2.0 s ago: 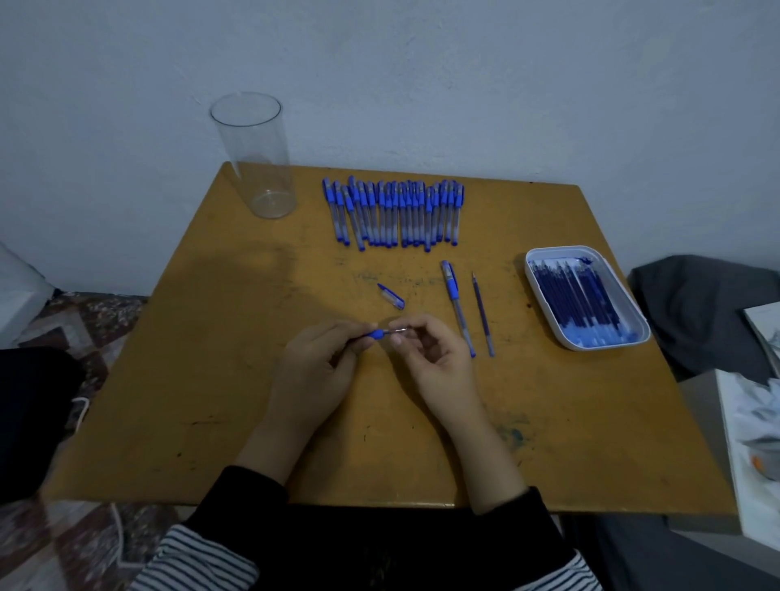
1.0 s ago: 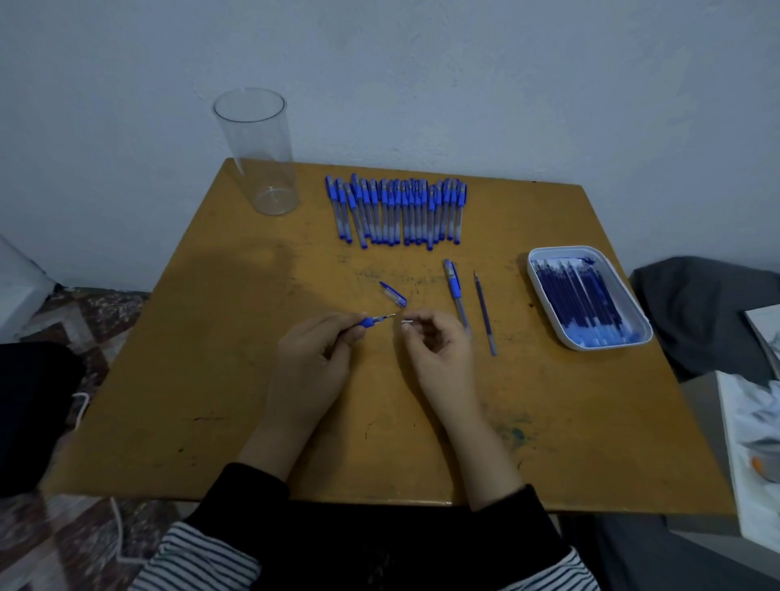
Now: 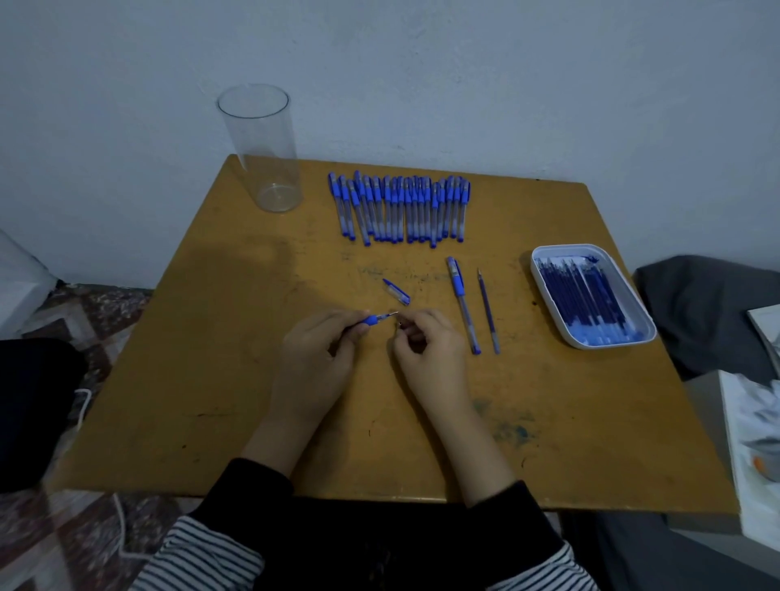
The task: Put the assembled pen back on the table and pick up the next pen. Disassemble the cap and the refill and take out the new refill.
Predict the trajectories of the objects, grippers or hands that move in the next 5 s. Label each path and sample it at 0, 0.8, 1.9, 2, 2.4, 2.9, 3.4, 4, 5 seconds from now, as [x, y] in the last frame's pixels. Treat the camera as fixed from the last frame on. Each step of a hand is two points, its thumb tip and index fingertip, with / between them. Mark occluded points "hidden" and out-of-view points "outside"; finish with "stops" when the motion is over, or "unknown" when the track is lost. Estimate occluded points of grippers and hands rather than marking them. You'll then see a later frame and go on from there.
clear pen barrel with blue grip: [356, 325] [364, 329] [389, 271] [392, 271] [394, 276] [401, 279] [472, 312] stops
blue ink refill: [389, 314] [412, 314] [508, 302] [506, 304] [499, 309] stops
left hand: [357, 324]/[363, 312] [365, 328]/[368, 314] [394, 271]/[399, 257] [397, 272]/[403, 256] [400, 277]/[405, 263] [408, 278]/[412, 264] [479, 312]/[483, 296] stops
right hand: [403, 330]/[396, 310] [437, 311]/[434, 301] [509, 276]/[495, 259] [502, 277]/[489, 261] [484, 284]/[479, 269] [497, 286]/[492, 272] [594, 293]/[589, 283] [601, 294]/[586, 287] [598, 288]/[585, 274]

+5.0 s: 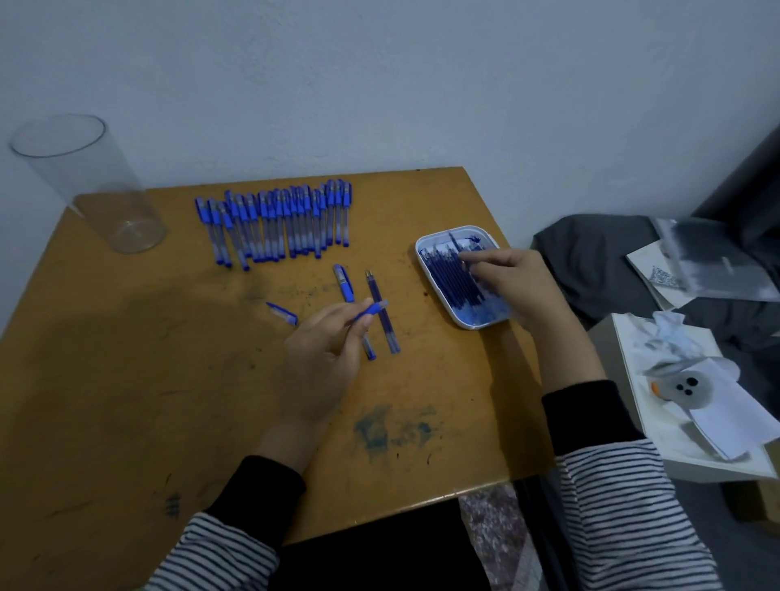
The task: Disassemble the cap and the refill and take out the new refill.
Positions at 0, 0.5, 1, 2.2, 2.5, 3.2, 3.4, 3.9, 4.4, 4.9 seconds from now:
clear pen barrel with blue grip: [358, 316] [350, 315] [352, 314] [297, 335] [280, 345] [224, 360] [221, 361] [223, 363] [227, 364] [233, 366]
small metal pen tip cone: [271, 346] [271, 346] [271, 346] [271, 346] [271, 346] [271, 346] [285, 356] [281, 352] [252, 351] [228, 357]
blue ink refill: [464, 260] [411, 279] [414, 268] [327, 312] [314, 322] [257, 339] [257, 336] [258, 341] [263, 342] [263, 349]
left hand: [362, 317]/[361, 299] [357, 315]/[354, 296] [356, 313]/[355, 298] [301, 336]/[296, 318] [282, 349]/[280, 329] [229, 360]/[228, 341] [227, 362]/[225, 342] [228, 364]/[228, 345] [231, 366]/[232, 346] [237, 366]/[239, 348]
right hand: [475, 268]/[462, 256] [417, 275]/[406, 266] [419, 266]/[422, 253] [342, 312]/[334, 292] [316, 326]/[324, 310] [321, 344]/[316, 324] [321, 348]/[320, 329] [310, 341]/[309, 333] [300, 338]/[290, 327] [284, 348]/[274, 334]

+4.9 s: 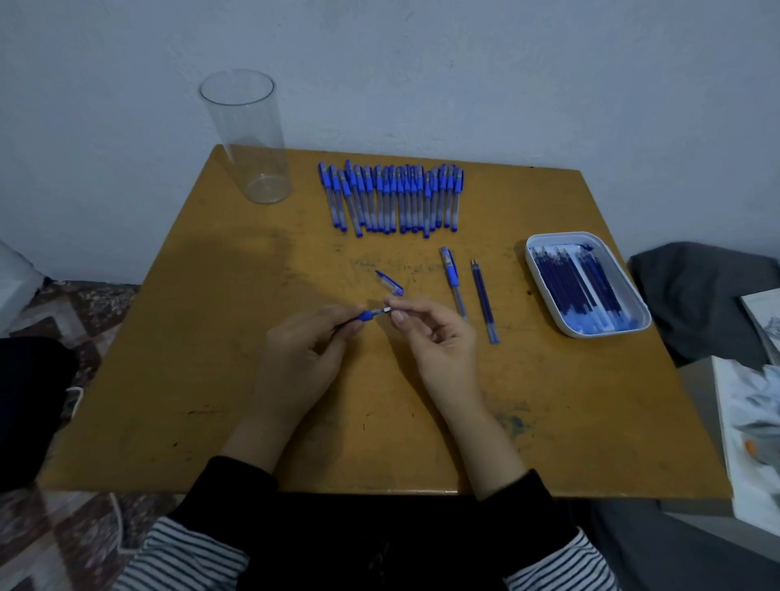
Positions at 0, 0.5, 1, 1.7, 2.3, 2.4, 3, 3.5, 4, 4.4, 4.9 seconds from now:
clear pen barrel with blue grip: [351, 322] [360, 328] [360, 328] [355, 328] [363, 331] [360, 328] [332, 311] [330, 311] [339, 316] stops
pen cap with blue clip: [390, 283] [390, 283] [390, 283] [390, 283] [390, 283] [390, 283] [391, 282] [389, 279] [382, 296] stops
small metal pen tip cone: [388, 310] [387, 320] [394, 319] [389, 318] [388, 324] [385, 320] [361, 295] [360, 294] [370, 301] [374, 306] hidden
left hand: [354, 323]/[358, 306] [357, 328]/[363, 314] [358, 327]/[364, 315] [355, 325]/[359, 315] [353, 330]/[363, 317] [352, 326]/[360, 315] [331, 313]/[337, 298] [329, 311]/[335, 298] [337, 317]/[344, 302] [340, 320]/[350, 304] [343, 316]/[344, 308]
right hand: [397, 316]/[393, 300] [386, 320]/[382, 314] [383, 320]/[384, 304] [385, 323]/[384, 304] [390, 323]/[386, 318] [387, 320]/[384, 312] [393, 287]/[406, 270] [402, 287]/[401, 276] [402, 300]/[398, 288] [406, 300]/[397, 288] [388, 304]/[395, 294]

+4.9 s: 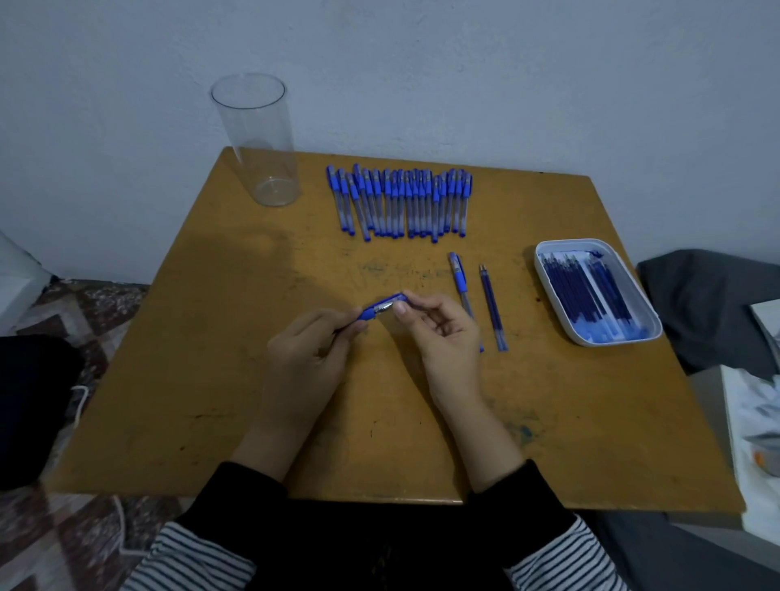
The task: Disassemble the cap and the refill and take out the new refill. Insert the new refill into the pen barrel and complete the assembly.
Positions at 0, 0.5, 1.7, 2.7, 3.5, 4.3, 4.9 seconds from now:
clear pen barrel with blue grip: [353, 322] [355, 324] [462, 286] [457, 294] stops
pen cap with blue clip: [390, 302] [387, 308] [456, 251] [445, 259] stops
clear pen barrel with blue grip: [457, 202] [457, 202] [457, 202] [457, 202] [473, 207] [433, 228] [381, 298]
pen cap with blue clip: [459, 177] [459, 177] [459, 177] [459, 177] [473, 180] [432, 175] [406, 250]
left hand: [352, 321]/[352, 313] [349, 320]/[350, 315] [401, 274]/[393, 239] [405, 262]/[396, 227] [418, 248]/[395, 204] [414, 213]/[413, 183] [381, 298]/[383, 264]
right hand: [397, 310]/[404, 299] [392, 319]/[401, 312] [450, 242]/[452, 236] [462, 223]/[461, 219] [467, 217]/[470, 205] [433, 265]/[436, 240] [425, 293]/[438, 254]

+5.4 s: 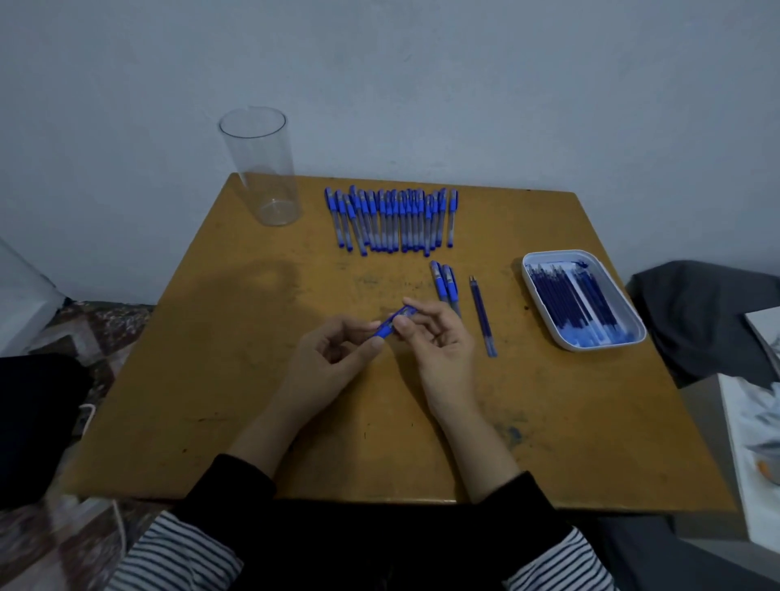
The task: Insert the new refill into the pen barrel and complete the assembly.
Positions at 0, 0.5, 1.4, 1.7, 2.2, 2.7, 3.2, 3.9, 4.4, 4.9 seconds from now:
clear pen barrel with blue grip: [374, 339] [374, 342] [346, 325] [339, 315] [339, 314] [337, 315] [354, 328] stops
pen cap with blue clip: [402, 314] [403, 319] [416, 290] [394, 294] [383, 302] [378, 301] stops
small metal pen tip cone: hidden hidden [376, 296] [373, 293] [371, 302] [369, 306] [382, 322] stops
left hand: [377, 344]/[378, 330] [378, 345]/[381, 328] [359, 328]/[357, 304] [348, 316]/[351, 293] [339, 315]/[345, 299] [339, 317]/[346, 303] [349, 326]/[357, 314] stops
right hand: [400, 319]/[405, 301] [404, 319]/[409, 308] [424, 298]/[428, 284] [399, 301]/[400, 294] [392, 308]/[398, 297] [396, 307]/[402, 293] [379, 312]/[376, 310] [381, 320]/[378, 307] [381, 326]/[379, 310] [381, 324]/[380, 313]

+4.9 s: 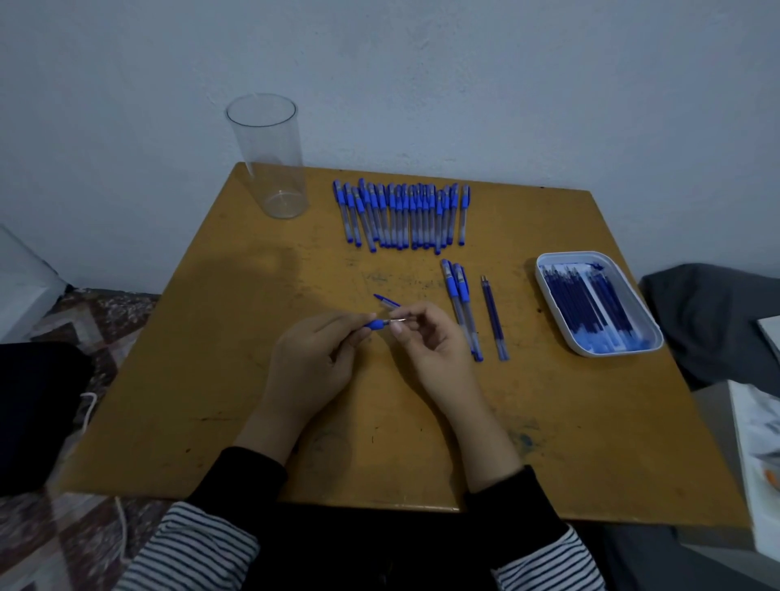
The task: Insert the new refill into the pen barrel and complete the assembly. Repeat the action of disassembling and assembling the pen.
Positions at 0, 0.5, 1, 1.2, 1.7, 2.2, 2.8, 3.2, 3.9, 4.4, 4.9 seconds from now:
clear pen barrel with blue grip: [363, 327] [360, 325] [352, 319] [353, 319] [355, 322] [359, 323] [356, 318] [394, 297] [412, 304] [413, 305] [462, 317]
blue ink refill: hidden [389, 316] [381, 310] [383, 310] [388, 313] [399, 311] [431, 296] [511, 302] [503, 320] [504, 322] [511, 322]
left hand: [360, 326]/[368, 314] [358, 323]/[364, 310] [349, 320]/[356, 305] [351, 320]/[358, 306] [354, 323]/[360, 308] [357, 322]/[363, 309] [358, 316]/[365, 300] [398, 297]/[401, 279] [414, 305]/[420, 289] [415, 306]/[420, 287] [469, 316]/[472, 299]
right hand: [391, 325]/[391, 313] [409, 318]/[404, 304] [403, 326]/[399, 320] [401, 328]/[397, 321] [406, 325]/[407, 309] [423, 310]/[417, 302] [456, 293]/[455, 283] [522, 276]/[518, 250] [493, 295]/[489, 281] [493, 296]/[491, 283] [598, 298]/[590, 284]

